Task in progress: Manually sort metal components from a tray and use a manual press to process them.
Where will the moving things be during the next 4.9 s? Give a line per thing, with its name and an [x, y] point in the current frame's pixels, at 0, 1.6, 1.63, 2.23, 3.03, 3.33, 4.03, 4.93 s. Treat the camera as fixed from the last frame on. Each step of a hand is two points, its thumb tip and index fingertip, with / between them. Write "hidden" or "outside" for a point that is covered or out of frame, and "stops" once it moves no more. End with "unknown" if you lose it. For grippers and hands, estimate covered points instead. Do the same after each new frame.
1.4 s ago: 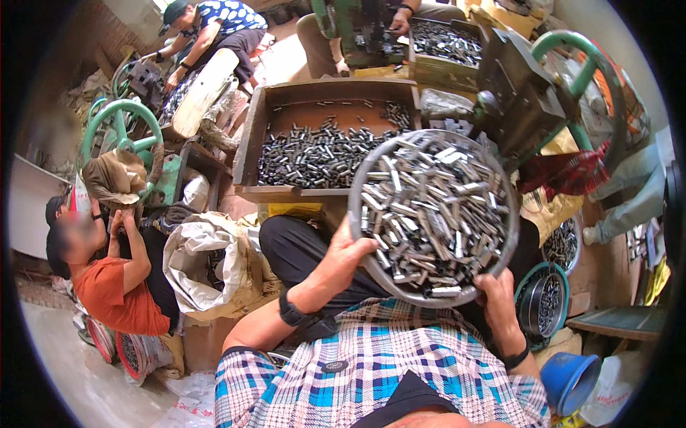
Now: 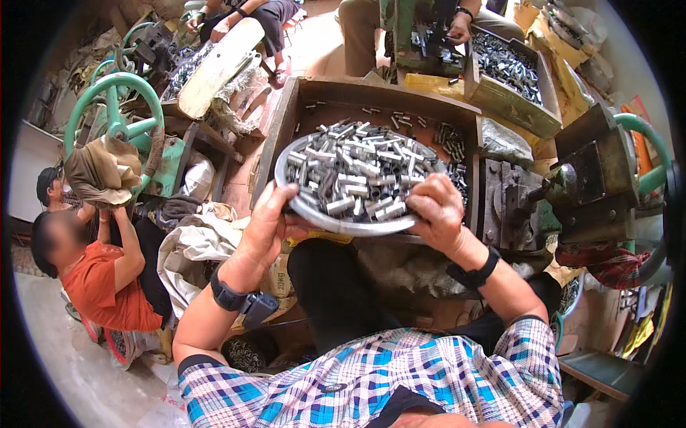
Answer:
round steel basin: [362, 182] [401, 191] [399, 188] [362, 174] [341, 186] [348, 166] [401, 83] [407, 106]
batch of long metal tubes: [362, 173] [389, 179] [388, 175] [363, 155] [357, 147] [366, 140] stops
left hand: [292, 190]/[302, 183] [324, 205]/[353, 190] [322, 202]/[352, 186] [289, 207]/[318, 185] [287, 225]/[292, 200] [303, 230]/[281, 193] [395, 319]/[403, 297] [389, 294]/[395, 278]
right hand: [400, 223]/[412, 201] [428, 228]/[452, 213] [428, 226]/[453, 211] [402, 215]/[431, 199] [366, 217]/[396, 200] [408, 156]/[424, 161] [478, 86]/[482, 60] [535, 113]/[512, 96]

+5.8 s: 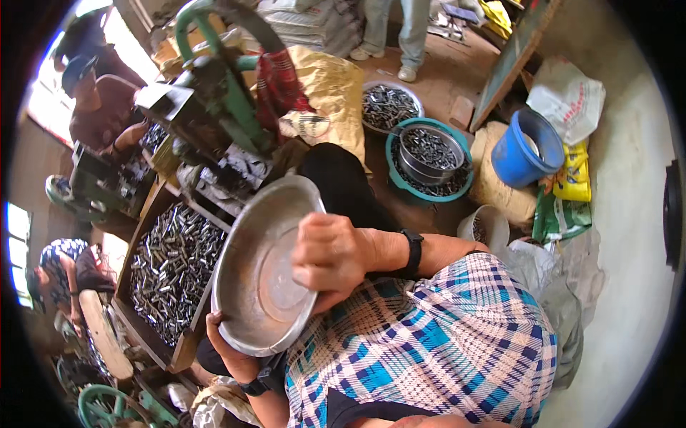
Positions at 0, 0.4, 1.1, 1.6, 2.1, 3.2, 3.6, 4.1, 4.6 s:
round steel basin: [268, 265] [315, 213] [558, 118] [548, 138] [547, 132] hidden hidden hidden hidden
left hand: [219, 315]/[230, 296] [256, 275]/[240, 239] [216, 295]/[209, 281] [219, 312]/[215, 301] [219, 332]/[217, 323] [209, 278]/[200, 271] [209, 287]/[198, 280] [192, 407]/[181, 399] [197, 288]/[189, 282]
right hand: [311, 305]/[308, 276] [390, 203]/[370, 205] [557, 142]/[556, 144] [551, 148]/[546, 155] [543, 147]/[538, 152] [210, 241]/[208, 238] [206, 252]/[206, 244] [203, 249]/[207, 244] [212, 242]/[212, 236]

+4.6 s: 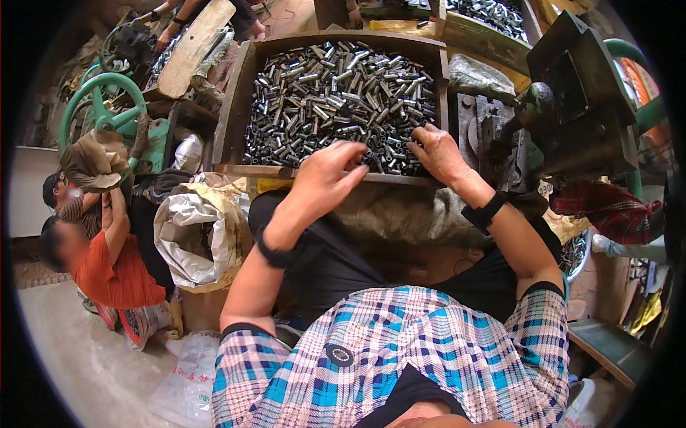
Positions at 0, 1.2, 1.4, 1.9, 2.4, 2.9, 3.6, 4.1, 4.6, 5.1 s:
left hand: [363, 170]/[362, 153] [380, 137]/[376, 131] [396, 135]/[389, 131] [409, 140]/[415, 140] [411, 141]/[415, 142] [416, 147]/[418, 150] [421, 159]/[414, 157] [415, 150]/[413, 150] stops
right hand: [412, 144]/[418, 140] [425, 149]/[430, 148] [427, 144]/[424, 144] [435, 139]/[429, 143] [434, 142]/[428, 148] [433, 145]/[430, 156] [427, 151]/[426, 162] [433, 153]/[429, 155] [429, 151]/[426, 153] [435, 150]/[432, 153]

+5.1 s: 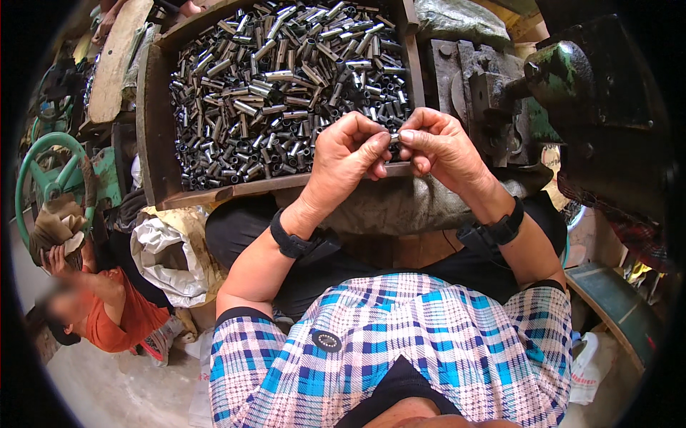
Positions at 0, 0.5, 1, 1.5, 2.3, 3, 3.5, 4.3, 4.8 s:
short shiny metal sleeve: [393, 137] [387, 134] [394, 146] [347, 107] hidden hidden hidden hidden hidden
dark metal tube: hidden hidden hidden hidden hidden [375, 112] [358, 114] [368, 115] [366, 117]
left hand: [384, 136]/[382, 135] [374, 126]/[375, 129] [392, 147]/[389, 140] [344, 110]/[355, 99] [357, 127]/[353, 112] [380, 117]/[379, 117] [376, 114]/[370, 114] [376, 119]/[380, 118] [376, 119]/[378, 117]
right hand: [408, 132]/[404, 133] [400, 136]/[396, 144] [398, 138]/[396, 154] [402, 114]/[402, 133] [388, 95]/[397, 87] [404, 123]/[399, 109] [400, 125]/[407, 120] [409, 113]/[405, 114] [412, 115]/[406, 119]

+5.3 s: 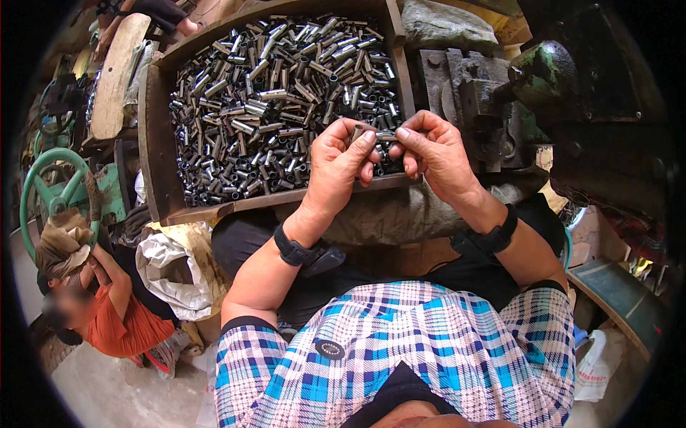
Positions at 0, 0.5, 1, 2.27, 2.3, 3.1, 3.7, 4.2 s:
shiny metal sleeve with insert: [386, 136] [386, 141] [387, 142] [386, 143] [385, 143] [390, 151] [389, 151] [391, 144]
right hand: [404, 130]/[402, 133] [404, 140]/[404, 142] [406, 139]/[402, 141] [403, 137]/[398, 137] [403, 137]/[399, 137] [406, 144]/[407, 149] [402, 149]/[405, 154] [405, 139]/[403, 142]

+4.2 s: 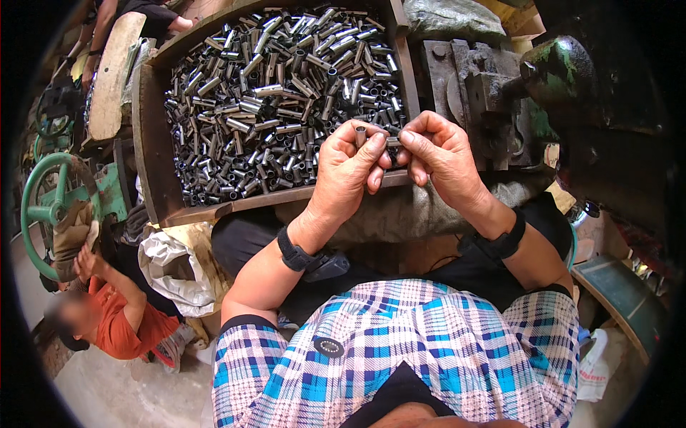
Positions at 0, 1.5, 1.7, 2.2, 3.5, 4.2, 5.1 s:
shiny metal sleeve with insert: [393, 141] [374, 170] [377, 165] [395, 136] [452, 202] [455, 104] [461, 92]
dark metal tube: [360, 136] [371, 131] [369, 124] [365, 129] [431, 193] [425, 97] [435, 81]
left hand: [376, 136]/[382, 136] [382, 126]/[386, 133] [379, 123]/[385, 130] [379, 132]/[389, 129] [447, 203]/[451, 193] [442, 103]/[442, 100] [450, 91]/[449, 88]
right hand: [408, 136]/[407, 139] [385, 167]/[388, 179] [392, 156]/[393, 175] [410, 130]/[408, 147] [464, 198]/[457, 212] [641, 226]/[654, 217] unknown

